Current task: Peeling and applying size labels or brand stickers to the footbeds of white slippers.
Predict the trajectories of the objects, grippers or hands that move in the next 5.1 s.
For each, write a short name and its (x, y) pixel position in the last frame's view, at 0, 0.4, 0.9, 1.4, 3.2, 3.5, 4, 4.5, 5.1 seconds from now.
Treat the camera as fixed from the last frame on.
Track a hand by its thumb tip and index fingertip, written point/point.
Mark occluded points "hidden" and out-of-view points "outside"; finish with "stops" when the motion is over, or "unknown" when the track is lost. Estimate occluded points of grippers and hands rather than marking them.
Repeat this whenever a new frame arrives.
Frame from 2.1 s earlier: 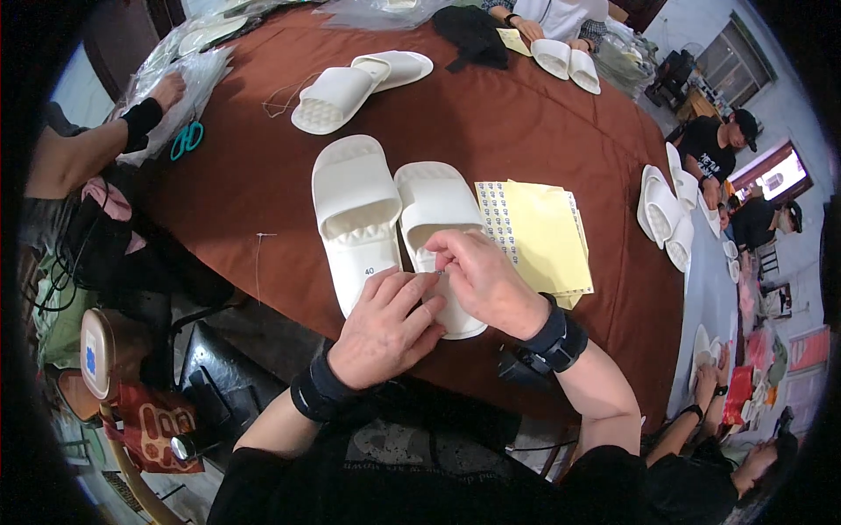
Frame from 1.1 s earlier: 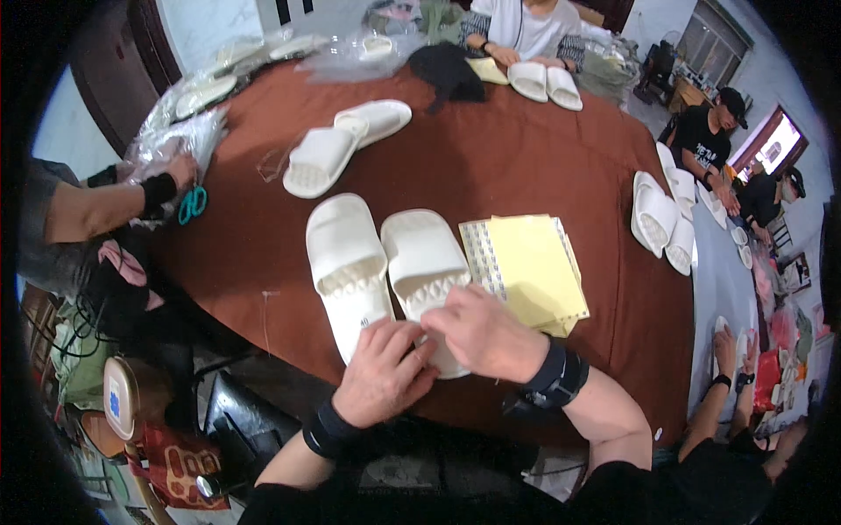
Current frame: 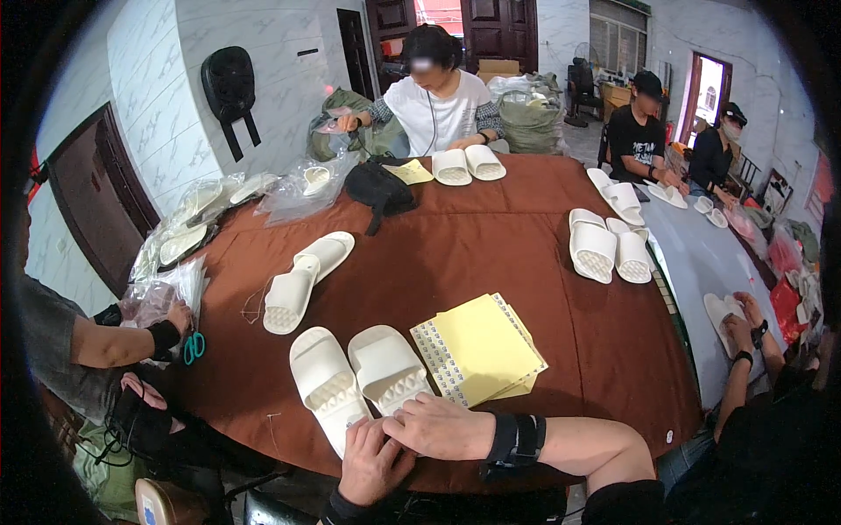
white slipper: (328, 388) (328, 388) (328, 388) (328, 388) (328, 388) (336, 397) (324, 395) (303, 372) (317, 382)
white slipper: (390, 378) (390, 378) (390, 378) (390, 378) (398, 388) (396, 386) (385, 395) (380, 381) (363, 397)
small size sticker: hidden hidden hidden hidden (398, 410) (393, 404) (383, 422) (365, 395) (348, 393)
left hand: (409, 452)/(403, 433) (409, 457)/(404, 434) (409, 457)/(404, 434) (409, 454)/(403, 435) (308, 436)/(303, 421) (319, 436)/(302, 407) (321, 434)/(332, 420) (339, 437)/(330, 409) (342, 445)/(340, 415)
right hand: (402, 435)/(400, 426) (402, 434)/(399, 427) (405, 438)/(403, 427) (401, 433)/(400, 426) (428, 383)/(424, 376) (422, 381)/(409, 363) (410, 394)/(401, 376) (416, 383)/(413, 359) (414, 400)/(374, 374)

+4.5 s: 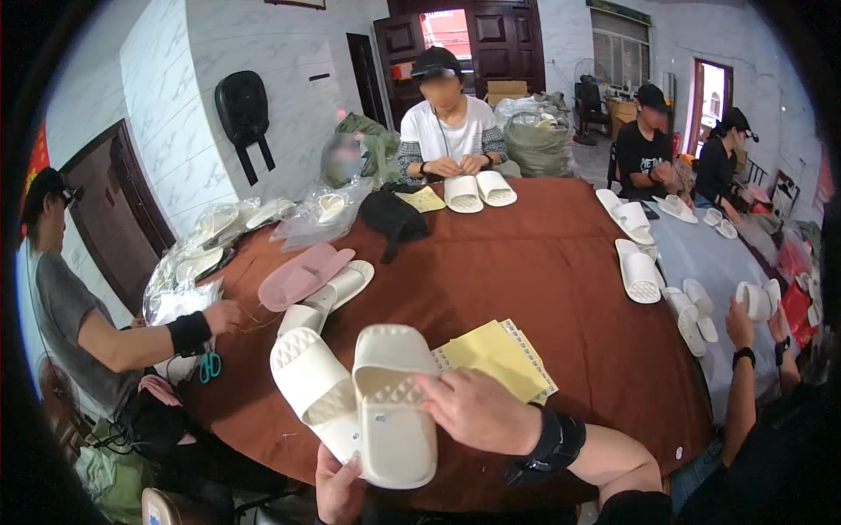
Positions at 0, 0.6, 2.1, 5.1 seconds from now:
white slipper: (319, 394) (332, 404) (351, 368) (595, 268)
white slipper: (394, 404) (377, 418) (408, 405) (618, 295)
small size sticker: (380, 417) (363, 415) hidden hidden
left hand: (353, 457)/(344, 430) (356, 464)/(355, 435) (393, 448)/(364, 419) unknown
right hand: (429, 407)/(426, 383) (427, 422)/(389, 397) (422, 455)/(417, 436) unknown

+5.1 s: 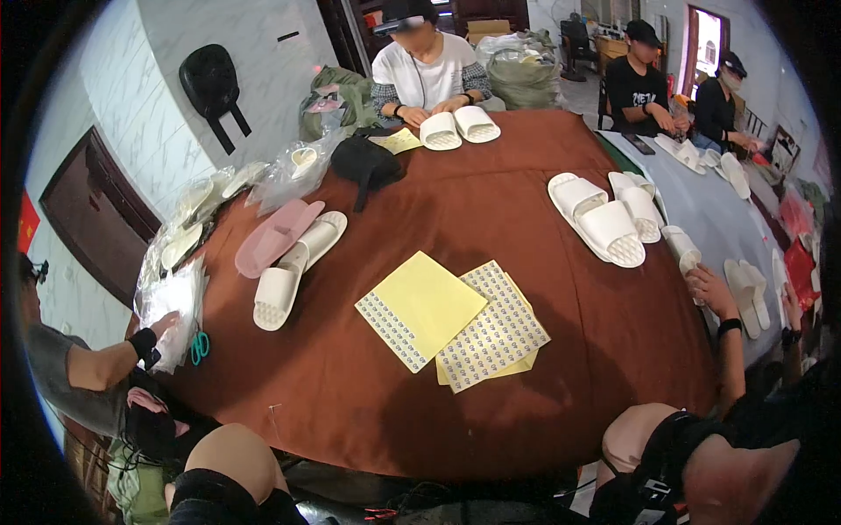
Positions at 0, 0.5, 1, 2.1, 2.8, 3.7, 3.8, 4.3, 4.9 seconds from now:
white slipper: (279, 291) (279, 291) (293, 286) (304, 287) (354, 363) (360, 415) (352, 418) (317, 416) (317, 416)
white slipper: (319, 236) (319, 236) (319, 236) (319, 236) (372, 242) (446, 278) (451, 270) (416, 267) (379, 322)

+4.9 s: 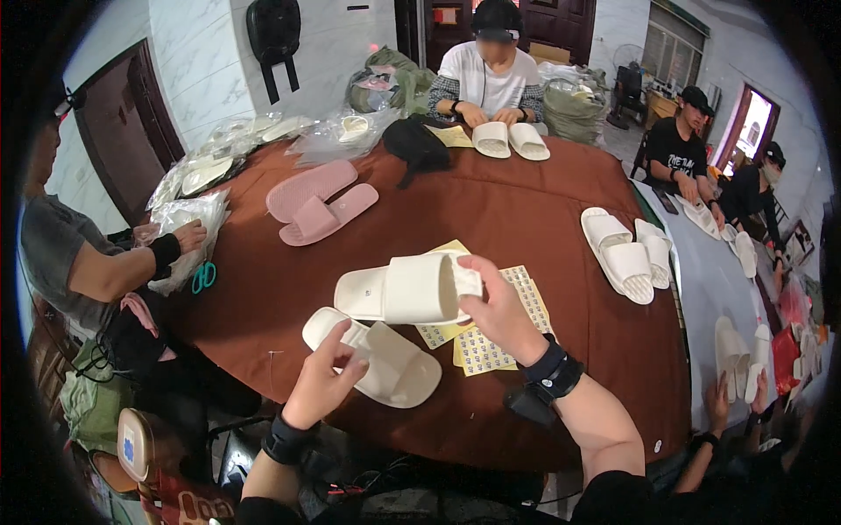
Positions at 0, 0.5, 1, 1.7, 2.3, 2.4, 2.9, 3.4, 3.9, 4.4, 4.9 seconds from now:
white slipper: (376, 360) (408, 378) (320, 298) (324, 314) stops
white slipper: (407, 290) (388, 301) (378, 336) (376, 308) stops
yellow sticker sheet, partly used: (440, 332) (440, 332) (440, 332) (440, 332) (443, 286) (443, 283) (430, 249) (382, 329) (452, 402) (489, 290) (479, 297)
left hand: (362, 366)/(347, 324) (368, 343)/(383, 325) (310, 334)/(320, 309) (322, 294)/(331, 295) (311, 358)/(311, 337) (329, 366)/(330, 346) (402, 366)/(405, 337) (341, 371)/(355, 339) (375, 423)/(399, 396) (375, 362)/(378, 330) (392, 374)/(388, 340)
right hand: (463, 294)/(460, 258) (449, 312)/(435, 279) (462, 295)/(452, 270) (477, 306)/(476, 279) (481, 302)/(485, 290) (485, 296)/(489, 289) (491, 278)/(499, 278) (457, 345)/(463, 292) (456, 356)/(443, 308) (523, 252)/(524, 240) (519, 261)/(520, 259)

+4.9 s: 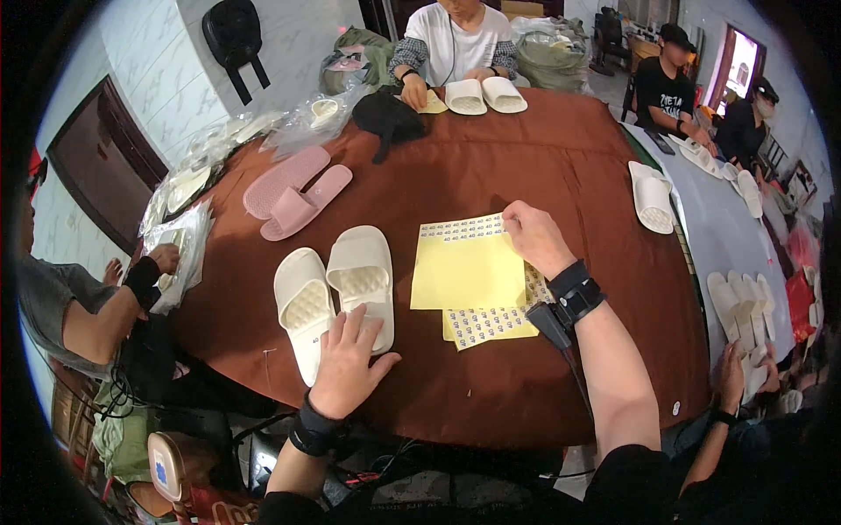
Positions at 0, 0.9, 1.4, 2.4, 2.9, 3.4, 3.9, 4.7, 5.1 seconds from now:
yellow sticker sheet, partly used: (467, 264) (454, 289) (450, 295) (437, 295) stops
left hand: (388, 357)/(377, 322) (399, 352)/(395, 321) (401, 354)/(398, 324) (396, 341)/(398, 324) (392, 346)/(395, 326) (397, 349)/(400, 330) (398, 348)/(400, 329) (397, 349)/(398, 328) (397, 343)/(399, 322)
right hand: (509, 220)/(509, 217) (491, 254)/(491, 250) (445, 263)/(441, 256) (431, 268)/(418, 263) (432, 272)/(415, 264) (434, 272)/(413, 260) (433, 271)/(413, 261) (434, 267)/(415, 260) (436, 262)/(419, 255)

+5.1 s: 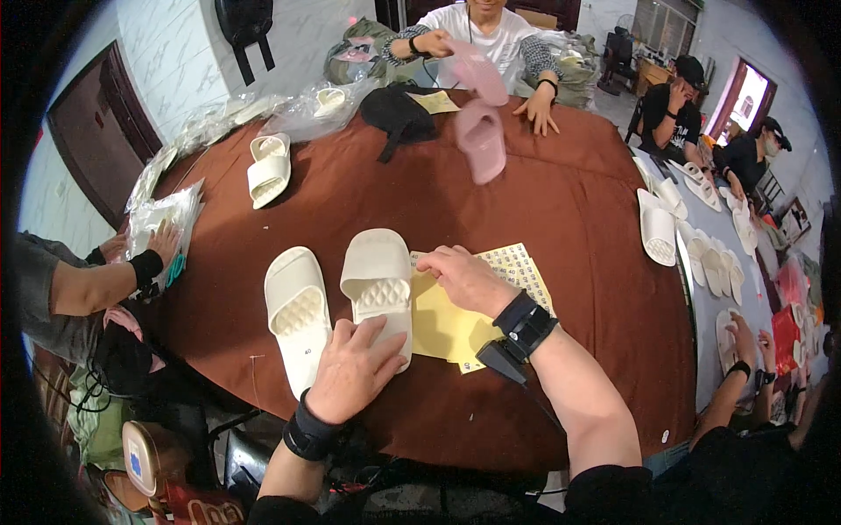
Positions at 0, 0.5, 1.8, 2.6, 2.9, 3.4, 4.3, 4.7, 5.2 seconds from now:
small size sticker: hidden hidden hidden (430, 256) (420, 265) (395, 322) (358, 384) hidden hidden
left hand: (397, 360)/(401, 338) (398, 362)/(402, 340) (400, 359)/(404, 338) (400, 358)/(404, 337) (392, 365)/(395, 341) (378, 366)/(377, 348) (392, 359)/(388, 331) (404, 361)/(404, 327) (416, 377)/(415, 353)
right hand: (440, 275)/(422, 266) (440, 278)/(424, 268) (443, 270)/(428, 264) (440, 258)/(434, 254) (428, 269)/(417, 258) (409, 309)/(390, 298) (378, 372)/(346, 340) (379, 378)/(352, 356) (385, 371)/(359, 357)

